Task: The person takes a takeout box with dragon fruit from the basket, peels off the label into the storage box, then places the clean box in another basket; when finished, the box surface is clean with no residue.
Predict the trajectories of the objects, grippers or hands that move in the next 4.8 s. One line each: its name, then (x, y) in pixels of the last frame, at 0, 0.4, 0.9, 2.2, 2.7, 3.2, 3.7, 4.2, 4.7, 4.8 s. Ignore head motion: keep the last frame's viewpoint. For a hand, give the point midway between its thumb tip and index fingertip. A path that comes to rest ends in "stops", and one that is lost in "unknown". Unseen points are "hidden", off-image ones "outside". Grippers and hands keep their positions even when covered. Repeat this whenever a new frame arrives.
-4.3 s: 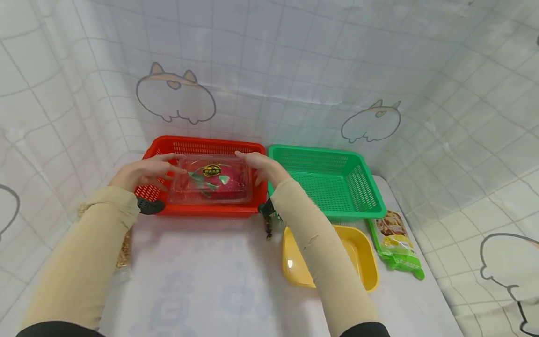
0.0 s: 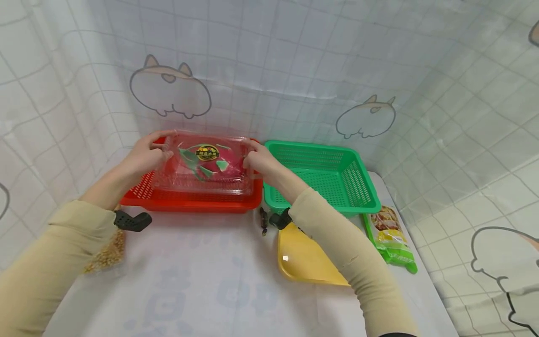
clear plastic takeout box with dragon fruit: (205, 164) (205, 164) (205, 169) (195, 214) (189, 239) (198, 251) (204, 252) stops
black and yellow sticker label: (207, 153) (207, 153) (207, 156) (195, 204) (190, 230) (198, 243) (205, 244) stops
left hand: (163, 140) (162, 139) (162, 145) (141, 196) (136, 223) (150, 236) (161, 236) stops
right hand: (234, 151) (236, 151) (237, 155) (231, 199) (227, 226) (230, 238) (234, 240) (235, 237) (220, 234) (210, 236)

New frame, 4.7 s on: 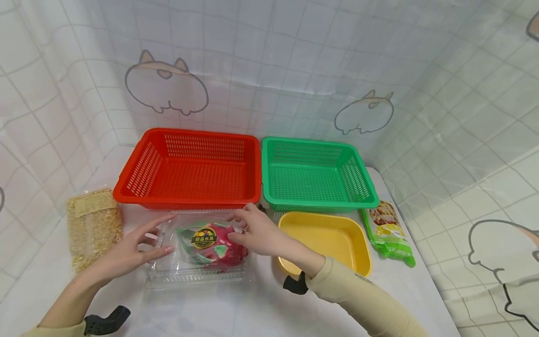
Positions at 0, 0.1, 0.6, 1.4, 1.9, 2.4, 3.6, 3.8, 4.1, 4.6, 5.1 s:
black and yellow sticker label: (204, 238) (204, 238) (203, 238) (203, 239) (203, 239) (202, 239) (203, 237) (204, 236) (203, 236) (206, 232) (219, 234)
right hand: (219, 231) (209, 233) (191, 241) (195, 233) (195, 231) (200, 233) (201, 229) (199, 228) (196, 225) (201, 231) (212, 234)

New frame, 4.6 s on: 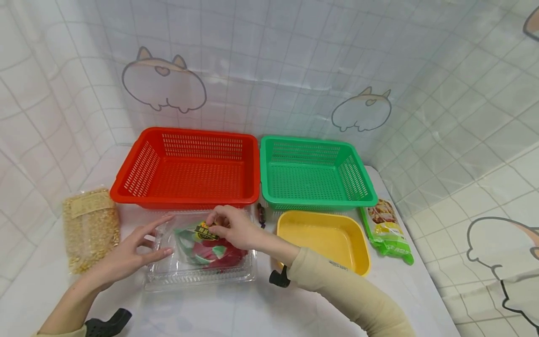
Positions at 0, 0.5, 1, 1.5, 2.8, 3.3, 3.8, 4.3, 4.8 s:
black and yellow sticker label: (205, 231) (217, 234) (236, 228) (254, 225) (291, 229) (290, 233) stops
right hand: (199, 231) (211, 234) (225, 231) (244, 228) (284, 233) (282, 237) (283, 239) (279, 239) (276, 239)

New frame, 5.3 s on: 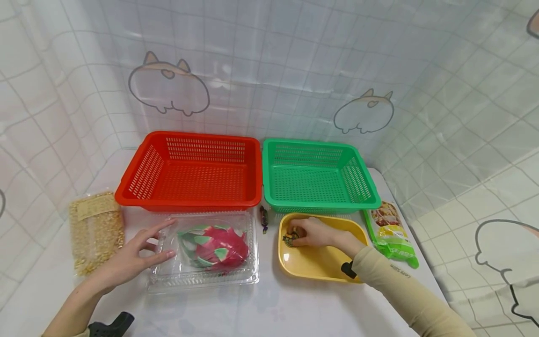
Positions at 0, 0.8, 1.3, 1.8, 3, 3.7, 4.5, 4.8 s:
right hand: (284, 241) (289, 242) (293, 241) (287, 236) (232, 237) (233, 239) (239, 239) (246, 236)

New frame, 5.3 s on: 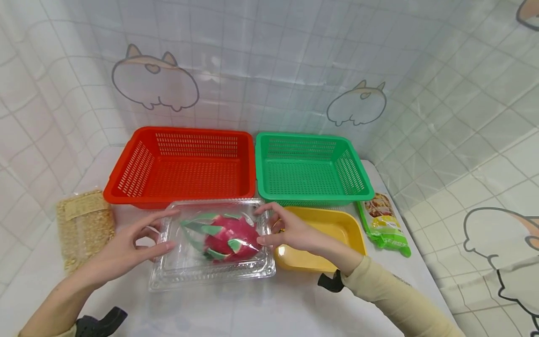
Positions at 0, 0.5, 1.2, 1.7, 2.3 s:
clear plastic takeout box with dragon fruit: (216, 240) (229, 229) (261, 204) (278, 188) (295, 173)
left hand: (165, 229) (181, 216) (217, 190) (238, 172) (254, 158)
right hand: (249, 228) (267, 216) (296, 198) (311, 182) (321, 165)

